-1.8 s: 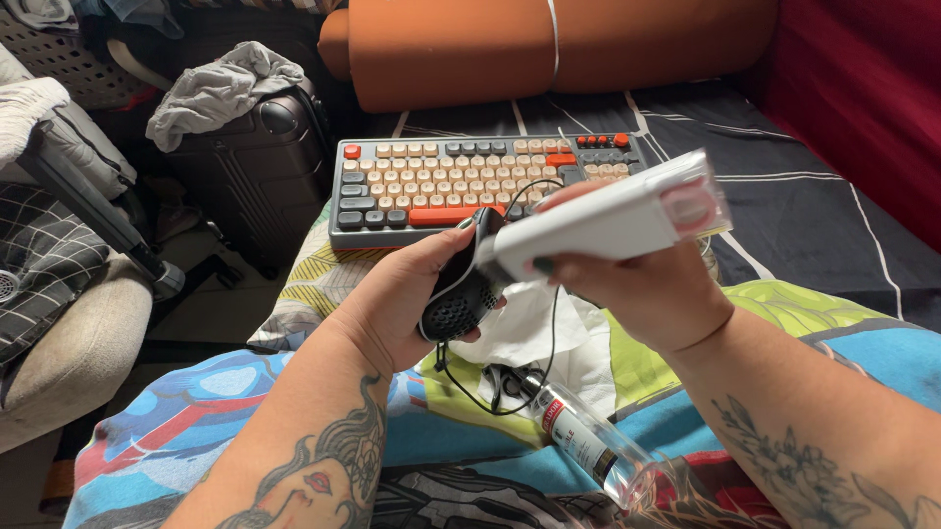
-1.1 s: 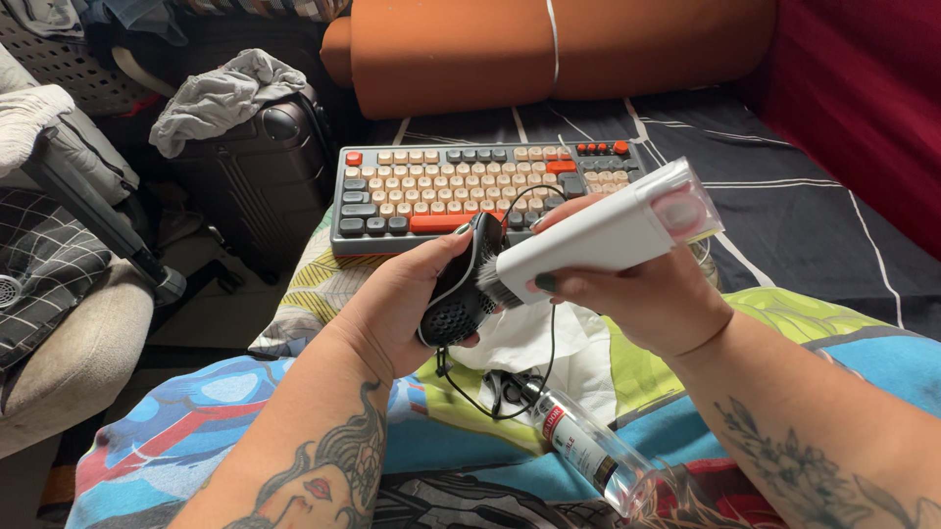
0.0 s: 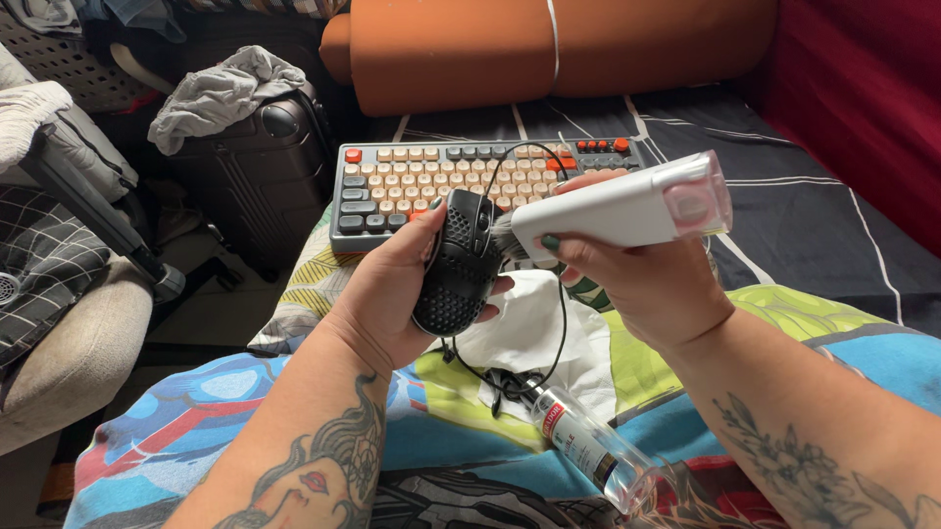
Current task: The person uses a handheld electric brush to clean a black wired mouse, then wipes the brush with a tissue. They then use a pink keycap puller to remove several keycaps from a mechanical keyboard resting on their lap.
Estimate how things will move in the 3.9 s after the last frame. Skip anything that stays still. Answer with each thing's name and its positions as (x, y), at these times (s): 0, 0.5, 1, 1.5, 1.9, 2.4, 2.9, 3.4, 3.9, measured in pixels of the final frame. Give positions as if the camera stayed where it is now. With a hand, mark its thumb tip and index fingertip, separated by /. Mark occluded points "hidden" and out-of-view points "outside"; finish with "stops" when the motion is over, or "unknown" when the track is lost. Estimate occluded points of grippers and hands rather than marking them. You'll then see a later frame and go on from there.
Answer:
black wired mouse: (457, 264) (454, 263) (455, 261) (452, 261) (455, 262) (453, 272) (458, 276) (470, 296) (445, 260)
white cleaning brush with pink cap: (615, 210) (613, 221) (614, 223) (611, 231) (615, 227) (596, 249) (589, 255) (586, 254) (565, 282)
left hand: (438, 202)/(496, 217) (433, 198)/(487, 218) (430, 200)/(477, 216) (427, 200)/(477, 212) (427, 203)/(478, 217) (431, 210)/(482, 223) (443, 209)/(492, 226) (461, 223)/(494, 236) (421, 202)/(474, 209)
right hand: (566, 247)/(569, 192) (558, 261)/(564, 200) (554, 264)/(559, 206) (552, 268)/(559, 212) (551, 259)/(565, 201) (534, 286)/(538, 232) (532, 298)/(529, 244) (528, 297)/(530, 241) (510, 326)/(509, 270)

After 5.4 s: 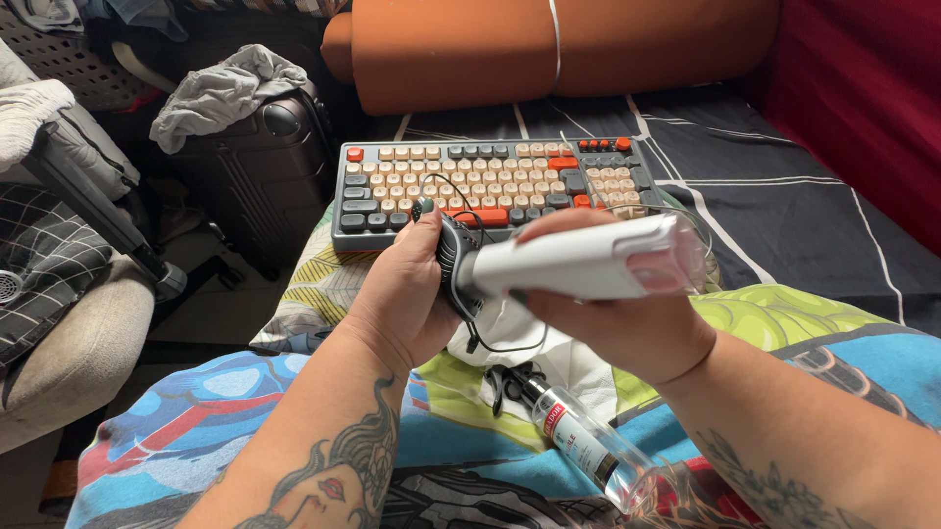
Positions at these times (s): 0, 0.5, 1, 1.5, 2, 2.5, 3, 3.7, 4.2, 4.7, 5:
black wired mouse: (456, 266) (462, 268) (457, 262) (450, 255) (443, 255) (450, 259) (455, 264) (459, 268) (464, 274) (465, 273) (471, 284)
white cleaning brush with pink cap: (582, 260) (592, 253) (595, 253) (594, 253) (591, 252) (596, 252) (598, 247) (591, 255) (592, 239) (594, 237) (585, 250)
left hand: (434, 210)/(472, 211) (436, 204)/(487, 213) (425, 201)/(480, 212) (410, 206)/(474, 206) (414, 195)/(471, 201) (428, 210)/(483, 214) (438, 207)/(490, 213) (446, 210)/(493, 220) (444, 213)/(492, 227) (442, 212)/(489, 227) (459, 216)/(490, 224)
right hand: (527, 296)/(526, 244) (531, 283)/(536, 236) (531, 277)/(539, 228) (537, 280)/(542, 232) (533, 286)/(538, 232) (537, 293)/(537, 234) (539, 289)/(538, 234) (533, 293)/(535, 237) (542, 288)/(544, 228) (542, 286)/(552, 222) (535, 301)/(543, 237)

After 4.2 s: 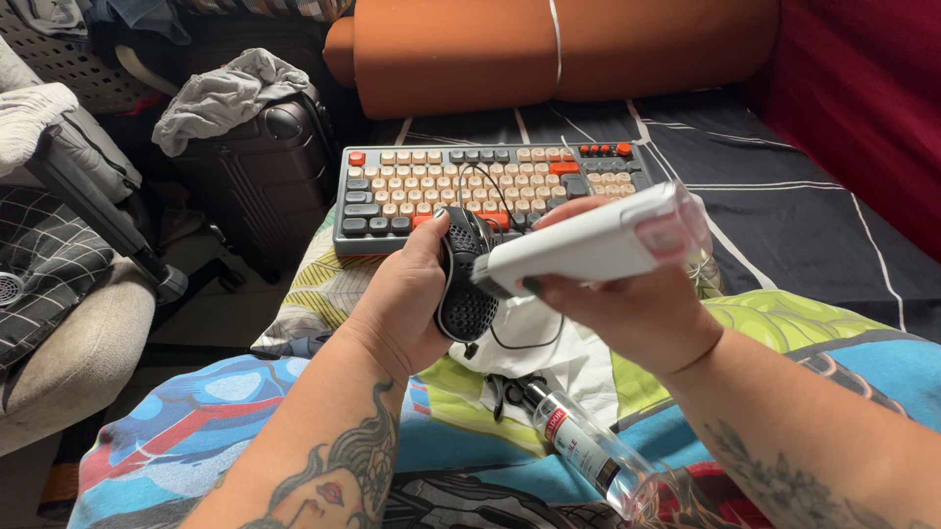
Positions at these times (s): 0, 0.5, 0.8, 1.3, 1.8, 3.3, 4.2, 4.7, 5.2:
black wired mouse: (465, 278) (465, 277) (471, 288) (466, 270) (462, 266) (447, 260) (446, 258) (454, 260) (458, 265)
white cleaning brush with pink cap: (593, 244) (594, 242) (585, 254) (589, 250) (570, 304) (591, 282) (593, 280) (596, 275) (596, 285)
left hand: (444, 217)/(493, 231) (443, 216)/(490, 231) (460, 220)/(491, 228) (441, 215)/(491, 224) (437, 211)/(478, 213) (417, 201)/(466, 207) (415, 202)/(466, 210) (423, 205)/(469, 214) (429, 208)/(475, 216)
right hand: (542, 292)/(544, 232) (543, 290)/(553, 226) (535, 305)/(543, 242) (539, 298)/(550, 236) (515, 339)/(514, 287) (533, 316)/(526, 270) (534, 309)/(534, 256) stops

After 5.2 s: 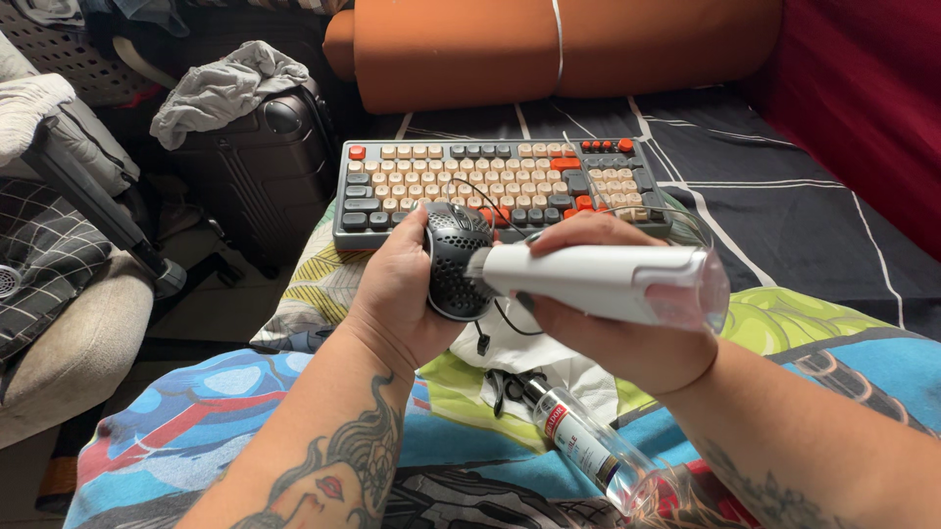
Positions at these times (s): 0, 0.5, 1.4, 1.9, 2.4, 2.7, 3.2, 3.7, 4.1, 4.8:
white cleaning brush with pink cap: (598, 282) (592, 287) (600, 276) (594, 288) (579, 311) (589, 284) (591, 279) (589, 282) (592, 278) (586, 292)
left hand: (429, 205)/(475, 212) (434, 202)/(498, 208) (446, 200)/(501, 201) (452, 206)/(504, 202) (437, 206)/(487, 213) (444, 204)/(487, 203) (445, 204)/(486, 202) (438, 202)/(482, 202) (432, 196)/(498, 203) (420, 205)/(480, 212)
right hand: (534, 303)/(537, 252) (528, 311)/(531, 262) (537, 303)/(539, 249) (531, 319)/(528, 266) (521, 348)/(511, 301) (526, 306)/(525, 256) (530, 301)/(530, 250) (527, 310)/(527, 253) (528, 299)/(532, 243) (527, 320)/(520, 281)

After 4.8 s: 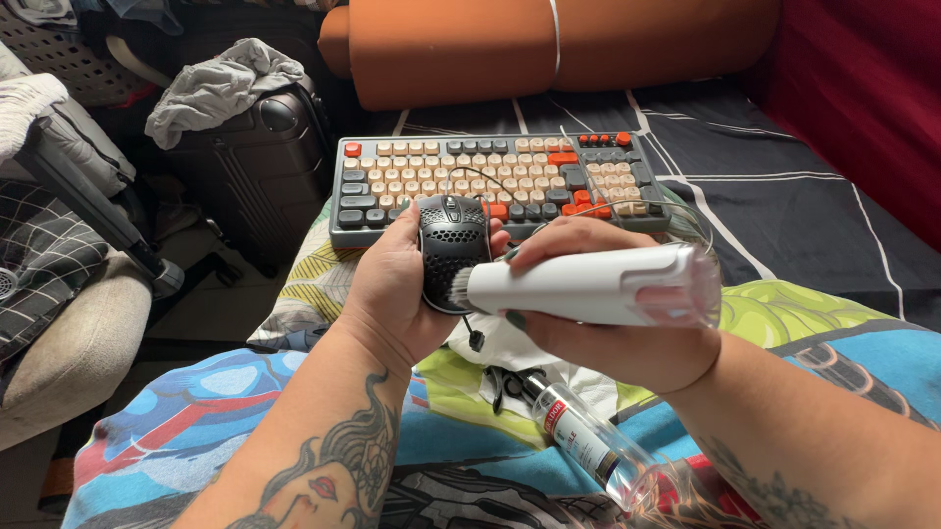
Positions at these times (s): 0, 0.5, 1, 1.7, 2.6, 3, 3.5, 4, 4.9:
black wired mouse: (454, 254) (460, 256) (461, 269) (463, 273) (468, 265) (467, 266) (478, 280) (480, 284) (480, 287)
white cleaning brush with pink cap: (587, 287) (588, 283) (604, 264) (623, 218) (620, 213) (616, 211) (615, 171) (611, 180) (603, 186)
left hand: (419, 200)/(479, 206) (440, 195)/(487, 202) (442, 215)/(483, 223) (452, 213)/(487, 223) (447, 203)/(507, 220) (446, 205)/(503, 222) (465, 213)/(519, 240) (463, 218)/(520, 249) (469, 220)/(521, 252)
right hand: (527, 315)/(520, 275) (530, 335)/(520, 282) (541, 316)/(536, 260) (554, 248)/(569, 188) (559, 250)/(601, 166) (560, 258)/(599, 165) (571, 228)/(619, 156) (560, 242)/(593, 159) (551, 248)/(556, 186)

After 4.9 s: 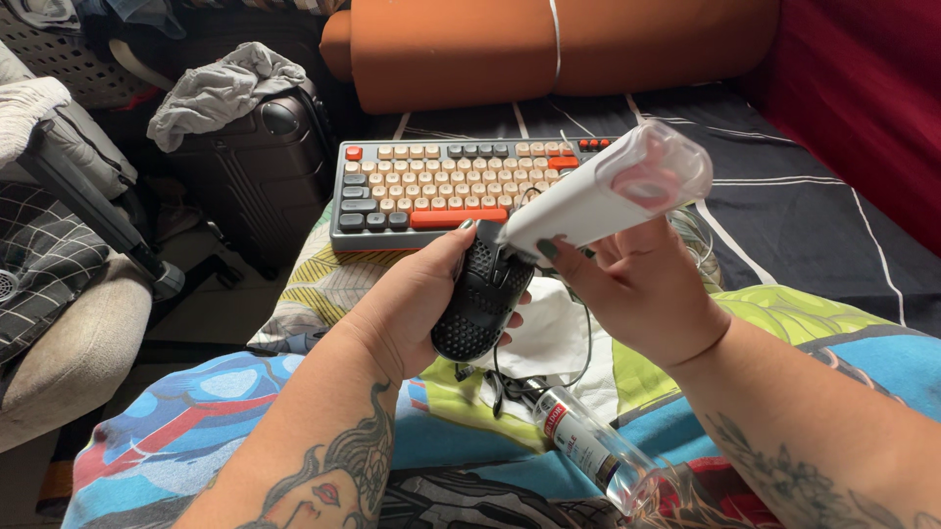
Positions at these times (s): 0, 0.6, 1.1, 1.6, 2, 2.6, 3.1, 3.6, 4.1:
white cleaning brush with pink cap: (603, 193) (589, 214) (597, 198) (599, 193) (601, 192) (601, 201) (600, 199) (601, 198) (606, 189)
right hand: (551, 254)/(557, 193) (544, 293)/(534, 253) (549, 267)/(550, 221) (555, 263)/(571, 189) (551, 263)/(570, 180) (554, 272)/(564, 216) (554, 265)/(568, 206) (553, 273)/(563, 214) (558, 254)/(561, 205)

